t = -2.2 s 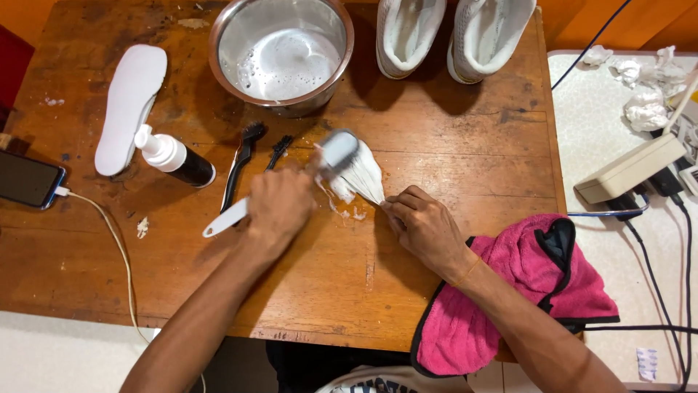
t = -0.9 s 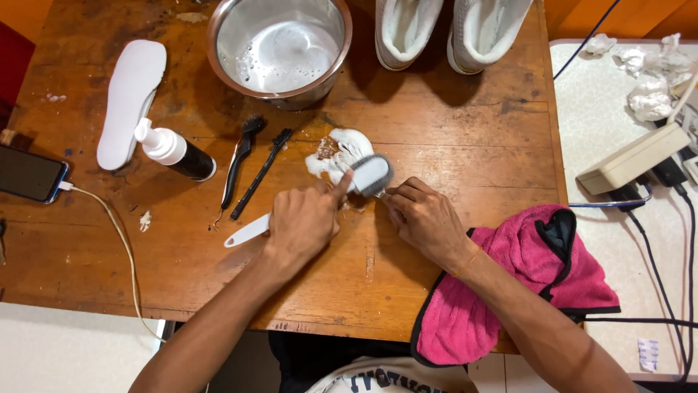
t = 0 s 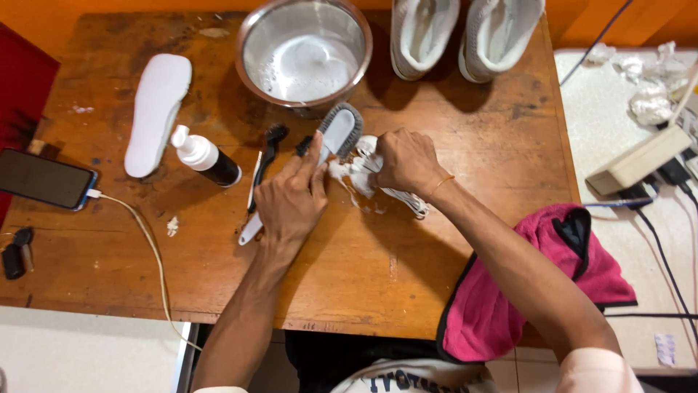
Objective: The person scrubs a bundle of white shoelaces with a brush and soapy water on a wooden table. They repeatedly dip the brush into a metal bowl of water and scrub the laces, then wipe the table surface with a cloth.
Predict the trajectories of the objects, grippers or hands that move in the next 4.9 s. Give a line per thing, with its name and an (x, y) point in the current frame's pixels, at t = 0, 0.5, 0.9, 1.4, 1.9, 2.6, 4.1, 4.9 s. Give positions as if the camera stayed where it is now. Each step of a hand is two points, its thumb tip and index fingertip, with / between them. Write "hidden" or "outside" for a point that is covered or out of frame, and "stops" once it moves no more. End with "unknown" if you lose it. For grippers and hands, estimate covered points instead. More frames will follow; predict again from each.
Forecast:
grey-and-white scrub brush: (333, 136) (342, 139) (325, 128) (349, 148) (346, 146) (357, 165) (389, 183) (374, 167)
bundle of white shoelaces: (384, 181) (387, 182) (370, 125) (384, 181) (382, 181) (386, 181) (368, 169) (388, 183)
left hand: (324, 167)/(321, 139) (330, 167)/(330, 147) (316, 159)/(308, 138) (336, 177)/(332, 161) (335, 173)/(335, 158) (327, 202)/(354, 170) (360, 219)/(383, 188) (346, 200)/(355, 192)
right hand: (369, 178)/(383, 159) (361, 175)/(373, 159) (368, 122)/(372, 106) (403, 204)/(411, 153) (400, 197)/(407, 164) (407, 199)/(406, 201) (410, 207)/(405, 206) (412, 212)/(407, 210)

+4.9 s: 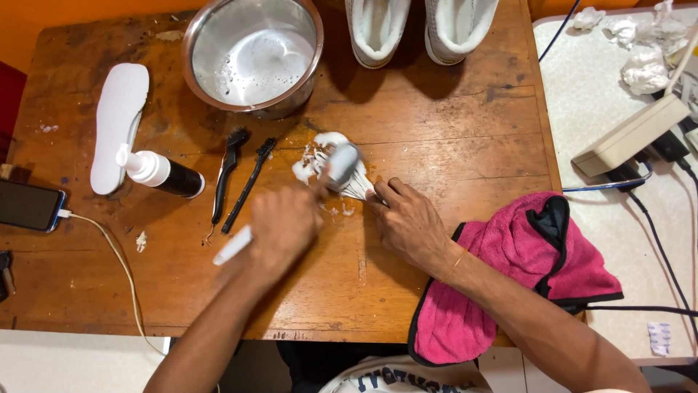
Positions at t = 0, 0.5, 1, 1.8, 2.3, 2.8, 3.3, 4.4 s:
grey-and-white scrub brush: (336, 169) (324, 161) (347, 184) (331, 172) (315, 155) (347, 186) (314, 160) (310, 157)
bundle of white shoelaces: (356, 184) (354, 180) (332, 168) (354, 184) (349, 177) (329, 168) (350, 180) (348, 178)
left hand: (308, 207)/(320, 197) (302, 189)/(313, 177) (320, 211)/(334, 196) (309, 198)/(320, 181) (298, 184)/(308, 161) (311, 220)/(338, 192) (292, 197)/(307, 170) (289, 199)/(305, 162)

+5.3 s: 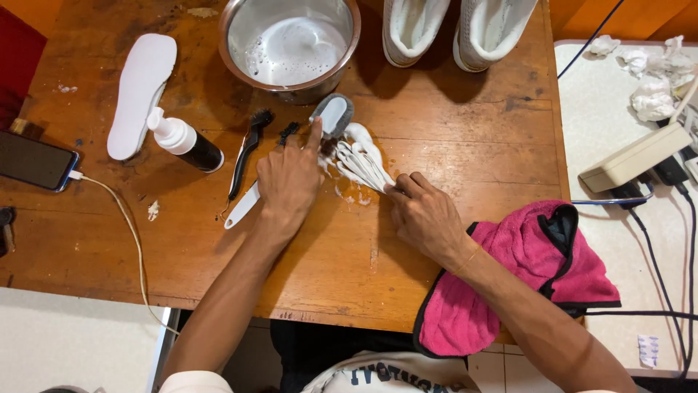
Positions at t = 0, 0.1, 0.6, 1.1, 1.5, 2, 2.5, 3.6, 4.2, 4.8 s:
grey-and-white scrub brush: (327, 120) (327, 114) (312, 121) stops
bundle of white shoelaces: (364, 167) (364, 167) (376, 171) (393, 158) (342, 121) (366, 141) (370, 145) (371, 145) (312, 144) (281, 152)
crumpled white tissue wad: (652, 100) (652, 100) (652, 100) (652, 100) (652, 100) (652, 100) (652, 100) (638, 48) (376, 135) (376, 137)
left hand: (314, 173)/(319, 123) (318, 173)/(316, 120) (345, 160)/(353, 134) (375, 172)/(388, 159) (347, 134)/(351, 124) (366, 155)/(367, 155) (368, 157)/(362, 161) (366, 154)/(367, 150) (320, 155)/(307, 145) (274, 167)/(269, 159)
right hand: (400, 203)/(392, 202) (400, 202)/(391, 198) (407, 186)/(398, 169) (422, 161)/(422, 139) (412, 164)/(411, 140) (409, 184)/(401, 160) (410, 188)/(410, 137) (626, 48)/(641, 33) (375, 148)/(376, 118) (375, 137)/(375, 129)

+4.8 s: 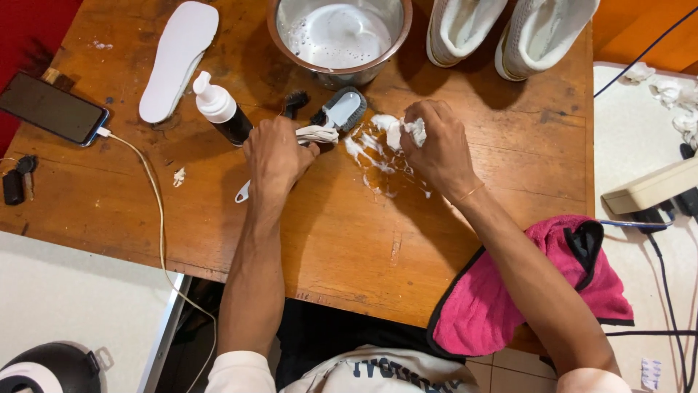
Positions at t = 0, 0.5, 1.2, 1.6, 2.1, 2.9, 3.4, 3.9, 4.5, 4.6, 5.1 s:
bundle of white shoelaces: (313, 134) (309, 132) (308, 132) (306, 133) (301, 131) (303, 131) (299, 130) (303, 130) (338, 115) (340, 115) (336, 109)
crumpled white tissue wad: (413, 131) (386, 124) (374, 109) (349, 139) (341, 143) (354, 171) (388, 99) (370, 113) (387, 139) (418, 122) (423, 150)
left hand: (305, 148)/(299, 140) (302, 146)/(296, 138) (301, 144)/(294, 138) (301, 145)/(292, 138) (296, 142)/(288, 136) (296, 142)/(286, 134) (293, 142)/(285, 134) (297, 139)/(292, 126) (334, 126)/(334, 128) (337, 127)/(335, 129) (333, 120)/(335, 119)
right hand: (407, 132)/(410, 123) (397, 127)/(390, 108) (373, 121)/(370, 106) (348, 151)/(343, 139) (340, 159)/(337, 142) (359, 184)/(346, 173) (391, 114)/(383, 103) (368, 130)/(363, 114) (386, 156)/(375, 144) (418, 135)/(413, 122) (334, 184)/(323, 166)

